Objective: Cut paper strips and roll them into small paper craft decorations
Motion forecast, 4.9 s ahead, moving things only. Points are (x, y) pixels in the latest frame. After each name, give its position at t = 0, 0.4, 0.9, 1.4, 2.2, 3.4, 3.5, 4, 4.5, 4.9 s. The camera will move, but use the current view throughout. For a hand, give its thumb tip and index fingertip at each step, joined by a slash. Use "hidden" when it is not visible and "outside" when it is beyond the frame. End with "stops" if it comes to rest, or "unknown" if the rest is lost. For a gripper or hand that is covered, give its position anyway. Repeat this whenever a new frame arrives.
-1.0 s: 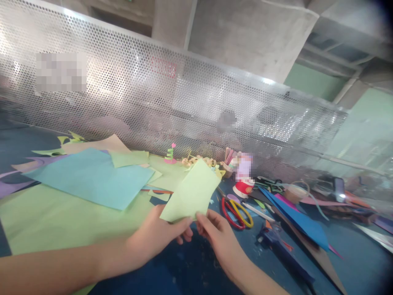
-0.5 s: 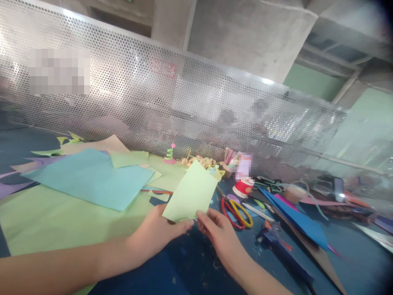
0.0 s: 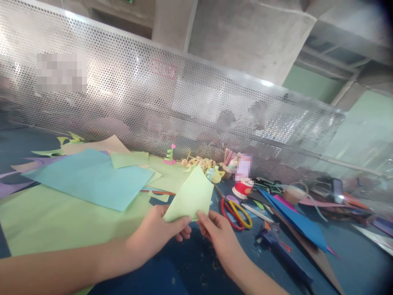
small light green paper piece: (193, 197) (190, 195) (194, 197) (194, 199) (196, 199) (198, 200) (198, 201) (196, 200) (195, 203) (192, 211)
left hand: (192, 218)/(190, 227) (190, 216)/(188, 226) (191, 218)/(187, 223) (186, 201)/(190, 219) (191, 220)/(189, 226) (191, 216)/(187, 221) (192, 221)/(186, 225) (191, 218)/(184, 229) (194, 226)/(188, 229) (192, 240)/(186, 250)
right hand: (199, 210)/(201, 227) (200, 210)/(196, 222) (200, 210)/(200, 224) (199, 210)/(202, 224) (203, 205)/(206, 221) (202, 206)/(207, 221) (202, 207)/(207, 222) (203, 206)/(205, 217) (203, 207)/(208, 222) (199, 209)/(204, 225)

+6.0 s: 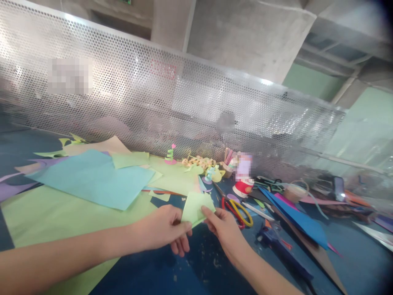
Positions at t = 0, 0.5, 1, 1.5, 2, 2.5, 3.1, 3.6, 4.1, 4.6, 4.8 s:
small light green paper piece: (196, 209) (193, 208) (194, 209) (194, 212) (195, 211) (191, 220) (191, 222) (191, 225) stops
left hand: (196, 226)/(189, 238) (193, 223)/(188, 237) (194, 224)/(192, 235) (195, 231)/(188, 238) (194, 222)/(190, 236) (193, 235)/(180, 237) (194, 231)/(187, 248) (199, 234)/(191, 249) (197, 231)/(193, 252) (198, 230)/(195, 247) (197, 230)/(195, 245)
right hand: (203, 206)/(206, 222) (204, 205)/(203, 217) (205, 203)/(207, 220) (198, 210)/(203, 224) (201, 208)/(202, 219) (198, 212)/(204, 226) (197, 213)/(203, 225) (198, 212)/(199, 223) (198, 211)/(208, 224) (196, 213)/(194, 220) (194, 215)/(193, 224)

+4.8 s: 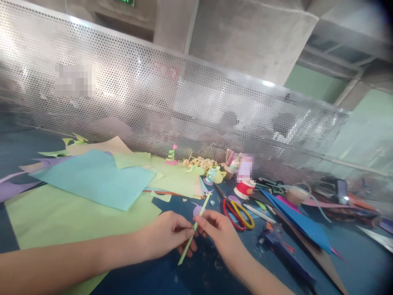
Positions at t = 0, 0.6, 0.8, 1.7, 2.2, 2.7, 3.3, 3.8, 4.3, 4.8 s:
small light green paper piece: (195, 228) (193, 225) (194, 223) (198, 221) (178, 182) (164, 162) (166, 155) (190, 157) (202, 156) (204, 172)
red and yellow scissors: (233, 208) (233, 208) (233, 208) (233, 208) (228, 207) (236, 202) (201, 217) (225, 211) (232, 207) (234, 209)
left hand: (198, 231)/(196, 246) (191, 225)/(190, 241) (190, 233)/(185, 238) (192, 227)/(195, 231) (181, 183)/(182, 185) (172, 170)/(169, 173) (174, 158)/(173, 158) (202, 163)/(199, 165) (214, 160)/(212, 161) (211, 177)/(209, 180)
right hand: (196, 216)/(195, 225) (196, 216)/(192, 218) (195, 216)/(191, 220) (193, 222)/(192, 225) (232, 210)/(235, 212) (227, 199)/(233, 208) (200, 215)/(191, 234) (226, 207)/(206, 212) (233, 201)/(219, 220) (232, 205)/(235, 211)

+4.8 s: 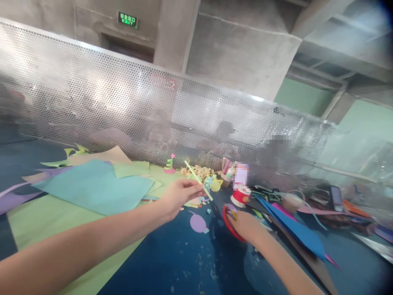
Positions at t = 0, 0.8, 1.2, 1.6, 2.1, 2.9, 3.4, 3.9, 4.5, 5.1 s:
small light green paper piece: (199, 181) (193, 193) (197, 196) (205, 215) (199, 216) (179, 219) (179, 217) (178, 219) stops
red and yellow scissors: (229, 217) (220, 210) (214, 206) stops
dark blue glue gun: (274, 245) (274, 245) (274, 245) (274, 245) (274, 245) (271, 251) (258, 214) (204, 211) (206, 214) (206, 216)
left hand: (206, 186)/(204, 189) (203, 206)/(203, 210) (201, 202)/(201, 197) (199, 217)/(202, 208) (206, 215)/(209, 216) (184, 209)/(182, 211) (183, 209)/(180, 211) (183, 211)/(182, 213) stops
right hand: (227, 213)/(231, 219) (207, 208)/(206, 206) (210, 205)/(209, 205) (210, 219)/(207, 218) (207, 212)/(207, 215) (266, 244)/(278, 248) (253, 226)/(253, 231) (201, 216)/(200, 224) (201, 219)/(201, 225) (200, 222)/(200, 227)

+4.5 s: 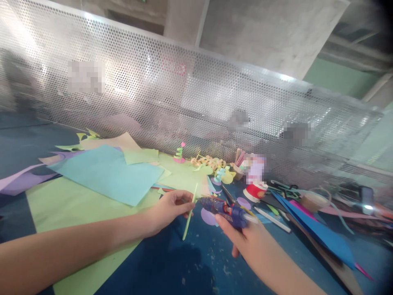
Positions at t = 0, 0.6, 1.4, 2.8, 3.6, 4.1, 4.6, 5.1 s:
small light green paper piece: (190, 212) (191, 213) (191, 213) (197, 214) (209, 234) (209, 231) (212, 225) (209, 228)
dark blue glue gun: (227, 211) (226, 213) (227, 213) hidden (304, 257) stops
left hand: (196, 205)/(196, 205) (196, 205)/(197, 205) (196, 206)/(200, 203) (203, 208)/(209, 208) (218, 229)/(221, 233) (217, 224)/(220, 227) (218, 230)/(217, 238) (214, 237)/(213, 242)

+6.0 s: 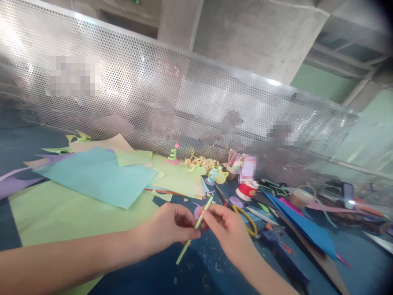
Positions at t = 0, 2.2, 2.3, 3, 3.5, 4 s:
small light green paper piece: (196, 227) (186, 175) (186, 175) (190, 191) (186, 188) (197, 210)
red and yellow scissors: (244, 216) (236, 201) (227, 206) (221, 207) (233, 209) (245, 212)
left hand: (203, 235)/(198, 233) (181, 181)/(182, 185) (181, 180)/(182, 185) (187, 190)/(188, 199) (186, 191)/(188, 195) (197, 212)/(202, 216)
right hand: (201, 210)/(196, 215) (234, 200)/(227, 209) (222, 209)/(221, 216) (214, 209)/(224, 224) (229, 203)/(236, 212) (206, 209)/(201, 203)

